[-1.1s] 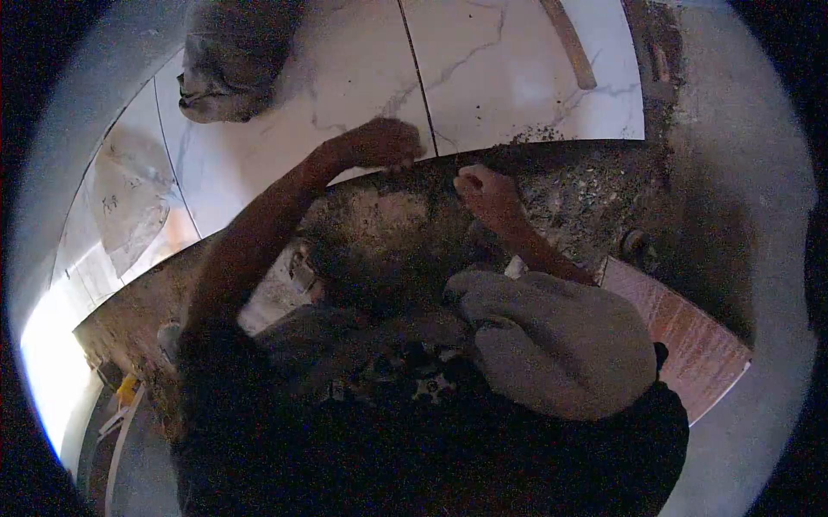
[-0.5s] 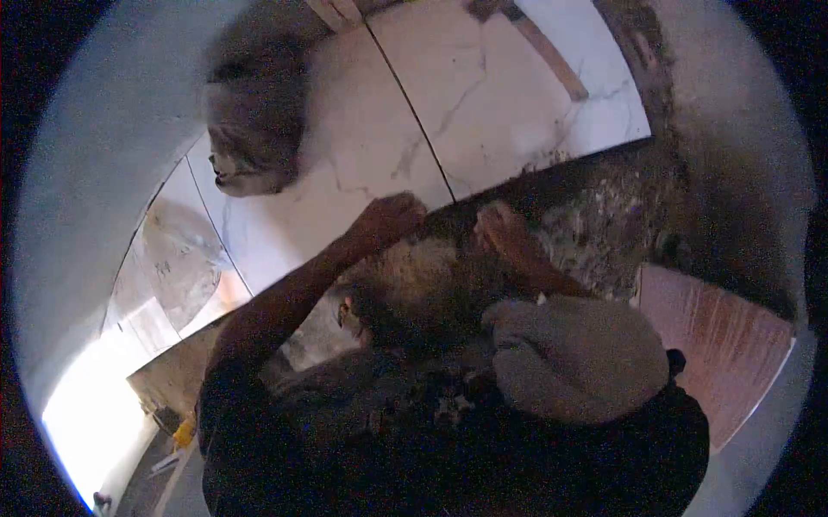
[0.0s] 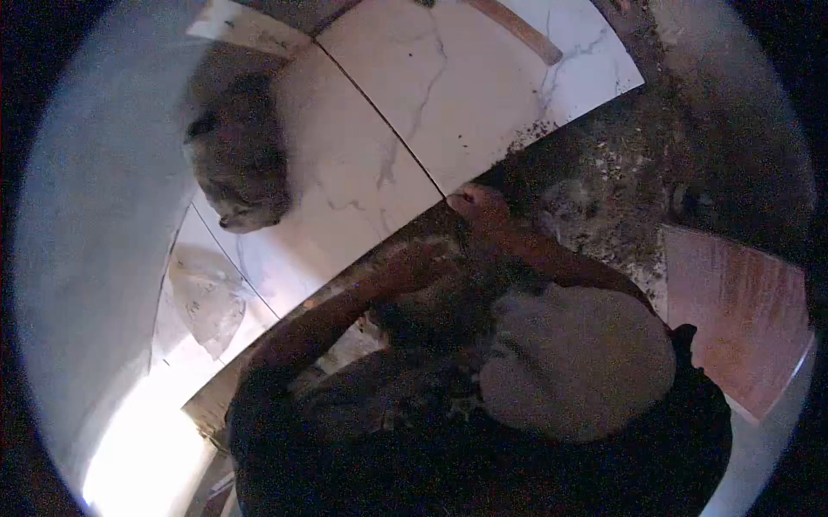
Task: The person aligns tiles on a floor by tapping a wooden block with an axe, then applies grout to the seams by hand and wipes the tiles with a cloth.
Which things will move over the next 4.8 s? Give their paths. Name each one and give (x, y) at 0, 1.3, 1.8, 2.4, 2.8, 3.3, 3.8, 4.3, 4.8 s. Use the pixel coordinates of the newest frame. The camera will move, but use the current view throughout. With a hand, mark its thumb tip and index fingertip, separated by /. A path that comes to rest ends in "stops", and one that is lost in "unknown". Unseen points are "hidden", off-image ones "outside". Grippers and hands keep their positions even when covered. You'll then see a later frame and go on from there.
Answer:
left hand: (451, 255)/(448, 244) (328, 60)/(311, 50) (335, 51)/(321, 47) (341, 50)/(310, 54) (345, 36)/(325, 44) (348, 51)/(329, 51) (346, 49)/(327, 50) (343, 79)/(333, 64) (372, 112)/(362, 92)
right hand: (451, 195)/(465, 190) (460, 244)/(459, 234) (462, 244)/(459, 229) (462, 243)/(458, 224) (464, 244)/(457, 223) (472, 243)/(461, 220) (480, 242)/(466, 217) (483, 240)/(462, 211) (485, 234)/(464, 203)

